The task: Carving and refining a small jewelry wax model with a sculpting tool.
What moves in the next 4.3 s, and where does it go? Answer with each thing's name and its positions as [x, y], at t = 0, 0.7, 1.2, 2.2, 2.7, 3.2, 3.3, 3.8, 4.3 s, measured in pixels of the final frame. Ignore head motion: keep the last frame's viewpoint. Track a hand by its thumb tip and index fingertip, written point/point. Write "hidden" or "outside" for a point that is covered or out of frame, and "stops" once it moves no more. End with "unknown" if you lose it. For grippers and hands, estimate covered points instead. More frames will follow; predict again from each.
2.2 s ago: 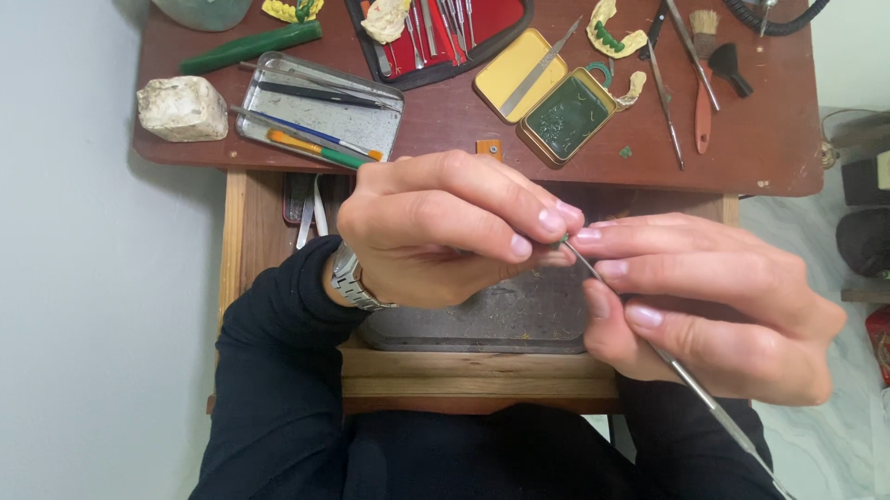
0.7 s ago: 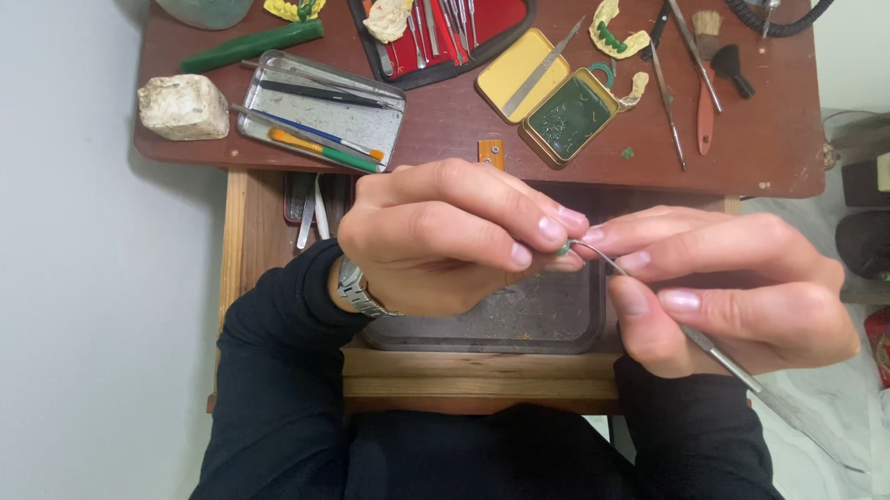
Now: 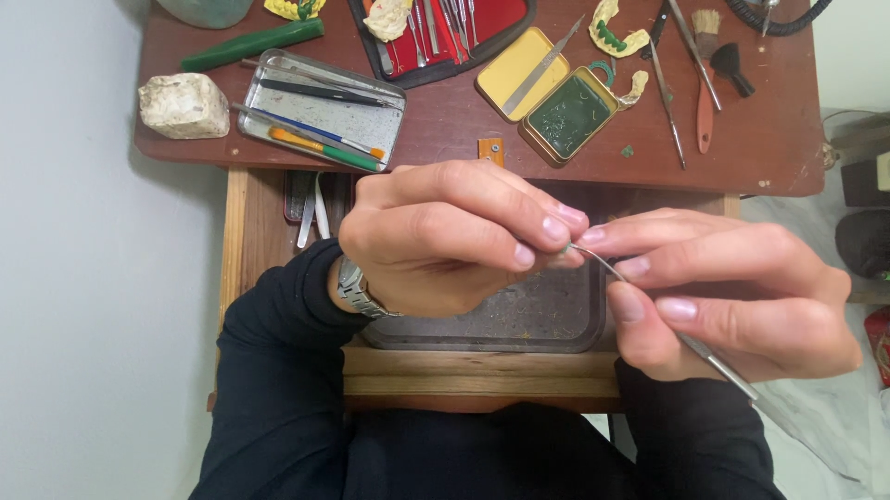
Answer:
steel sculpting tool with curved tip: [715, 362] [716, 372] [707, 372] [720, 374] [733, 373] [734, 364] [736, 365] [730, 370] [724, 372]
right hand: [618, 310]/[681, 311] [606, 318]/[675, 316] [595, 299]/[664, 314] [596, 301]/[664, 316] [608, 318]/[683, 317] [596, 309]/[665, 306] [605, 310]/[681, 310] [594, 303]/[662, 308] [601, 307]/[670, 313]

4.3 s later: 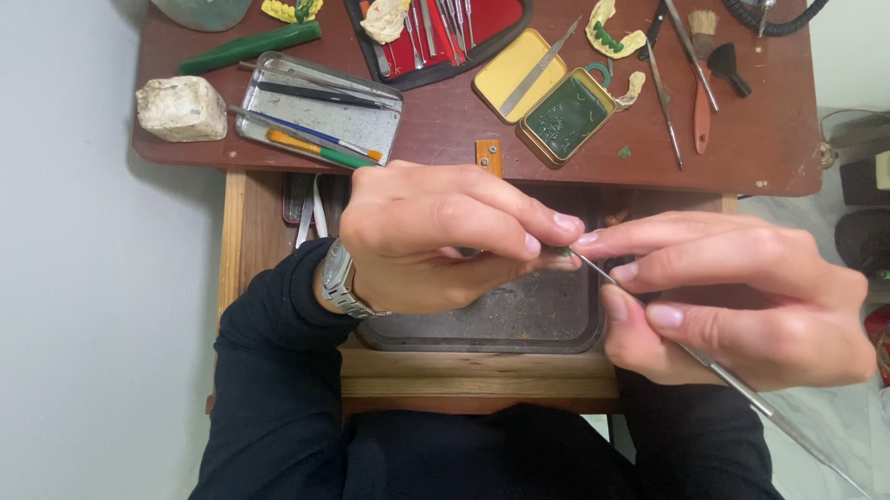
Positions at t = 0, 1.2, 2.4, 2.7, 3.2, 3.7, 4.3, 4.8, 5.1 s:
small green wax model: [562, 251] [568, 273] hidden hidden hidden hidden hidden hidden hidden
steel sculpting tool with curved tip: [722, 372] [738, 383] [738, 383] [738, 375] [732, 376] [730, 377] [726, 374] [734, 373] [739, 360]
left hand: [553, 260]/[531, 256] [549, 271]/[529, 274] [550, 263]/[531, 274] [549, 250]/[534, 270] [550, 252]/[541, 267] [552, 245]/[547, 261] [558, 244]/[547, 260] stops
right hand: [598, 307]/[668, 314] [609, 315]/[659, 334] [602, 306]/[656, 333] [622, 302]/[659, 319] [602, 301]/[646, 323] [607, 300]/[670, 318] [604, 300]/[653, 313] [592, 294]/[642, 314] [605, 292]/[662, 304]

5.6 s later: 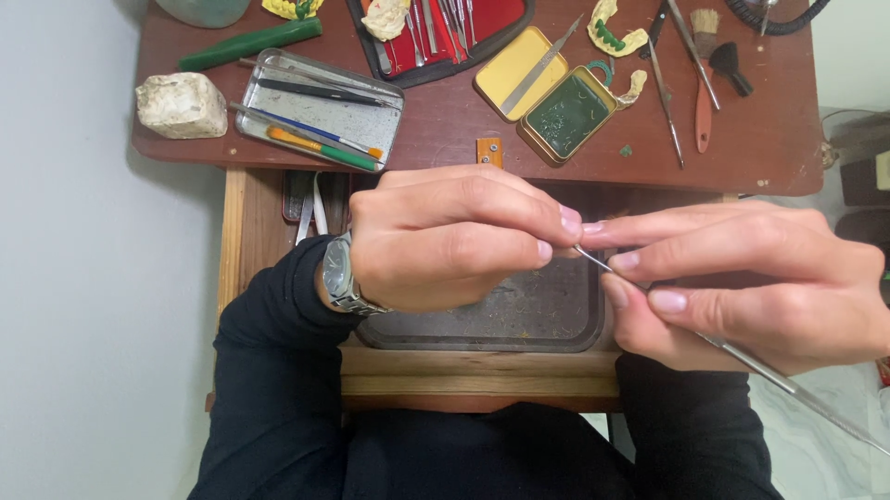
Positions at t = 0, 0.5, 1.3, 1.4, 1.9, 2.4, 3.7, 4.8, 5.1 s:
left hand: [555, 241]/[541, 259] [555, 242]/[544, 261] [548, 240]/[541, 263] [553, 244]/[542, 263] [563, 249]/[546, 258] [571, 245]/[544, 258] [567, 250]/[547, 258] stops
right hand: [600, 305]/[666, 307] [614, 307]/[684, 304] [613, 308]/[682, 310] [623, 309]/[694, 311] [599, 307]/[673, 310] [631, 309]/[683, 310] [625, 311]/[692, 313] [636, 296]/[666, 290] [642, 303]/[668, 286]

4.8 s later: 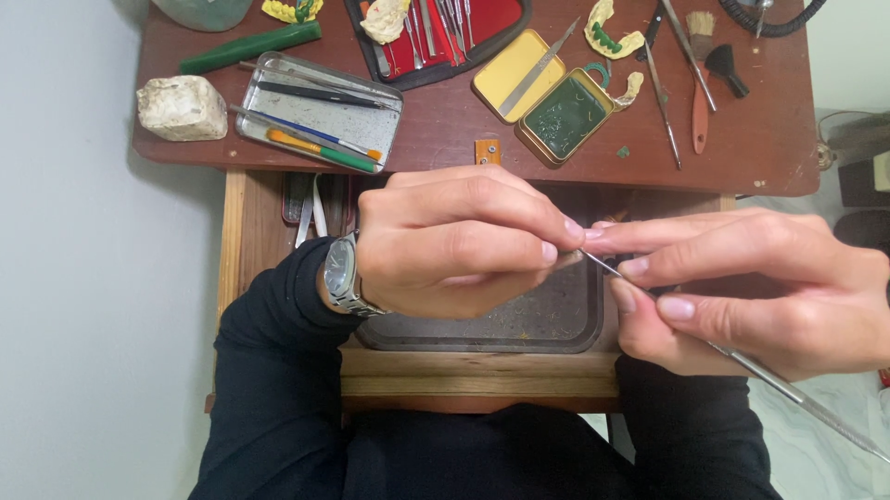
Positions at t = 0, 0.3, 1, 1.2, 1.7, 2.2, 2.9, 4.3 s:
left hand: [565, 254]/[546, 258] [565, 254]/[546, 258] [563, 247]/[547, 260] [561, 248]/[538, 262] [563, 250]/[539, 264] [563, 250]/[539, 264] [567, 253]/[539, 262] [580, 275]/[555, 249]
right hand: [634, 295]/[663, 289] [640, 303]/[666, 286] [620, 311]/[682, 309] [638, 307]/[713, 309] [625, 307]/[702, 309] [622, 306]/[699, 317] [643, 306]/[720, 312] [629, 305]/[714, 308]

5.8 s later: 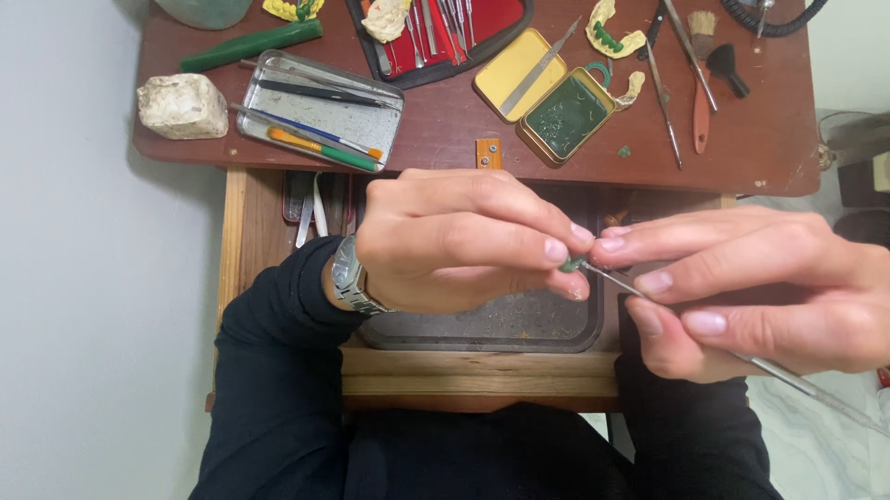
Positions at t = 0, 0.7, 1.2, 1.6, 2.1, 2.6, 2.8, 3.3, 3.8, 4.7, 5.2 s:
small green wax model: [572, 264] [574, 265] [577, 264] [579, 261] [578, 258] [569, 250] [541, 216] [477, 159] [501, 160] hidden hidden
steel sculpting tool with curved tip: [751, 358] [743, 368] [737, 369] [738, 363] [741, 363] [767, 358] [799, 259] [568, 63] [523, 64] [528, 69] [528, 69]
tapered metal needle file: [663, 103] [663, 103] [663, 103] [663, 103] [663, 103] [663, 103] [663, 103] hidden hidden [666, 102] [757, 58]
left hand: [581, 289]/[558, 259] [573, 288]/[559, 253] [572, 284]/[566, 254] [568, 269]/[565, 256] [569, 263]/[563, 255] [563, 259]/[553, 244] [540, 229]/[520, 216] [484, 183]/[455, 157] [523, 185]/[487, 175] [536, 146]/[531, 142] [541, 156]/[530, 150]
right hand: [643, 317]/[693, 324] [629, 335]/[710, 343] [625, 327]/[697, 335] [634, 319]/[698, 331] [632, 315]/[690, 331] [666, 314]/[744, 327] [698, 195]/[775, 199] [597, 34]/[602, 23] [582, 46]/[566, 5] [669, 110]/[689, 108] [763, 47]/[779, 36]

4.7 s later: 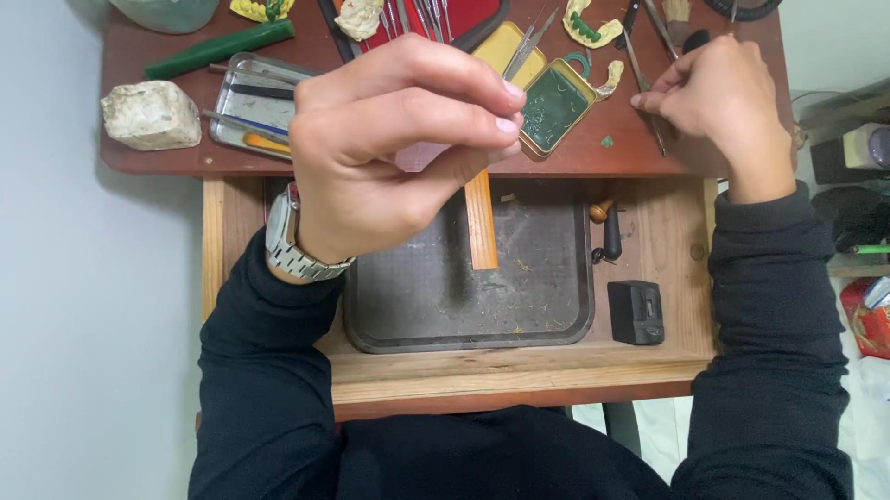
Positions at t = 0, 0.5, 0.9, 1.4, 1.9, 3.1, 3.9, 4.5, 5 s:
small green wax model: hidden hidden [530, 159] hidden hidden hidden [542, 205] hidden hidden
tapered metal needle file: [642, 90] [729, 43] [671, 143] [563, 188] [564, 195] [550, 202] [634, 200] [588, 204] [582, 208]
left hand: [518, 140]/[512, 136] [523, 150]/[512, 144] [540, 177]/[522, 148] [553, 212]/[534, 160] [554, 223]/[537, 172] [554, 217]/[533, 166] [546, 224]/[519, 209] [551, 231]/[516, 188] [549, 232]/[518, 195]
right hand: [646, 98]/[665, 95] [734, 32]/[748, 21] [671, 149]/[711, 127] [606, 187]/[620, 178] [614, 216]/[630, 187] [599, 203]/[619, 192] [677, 208]/[713, 192] [632, 217]/[655, 192] [629, 225]/[649, 197]

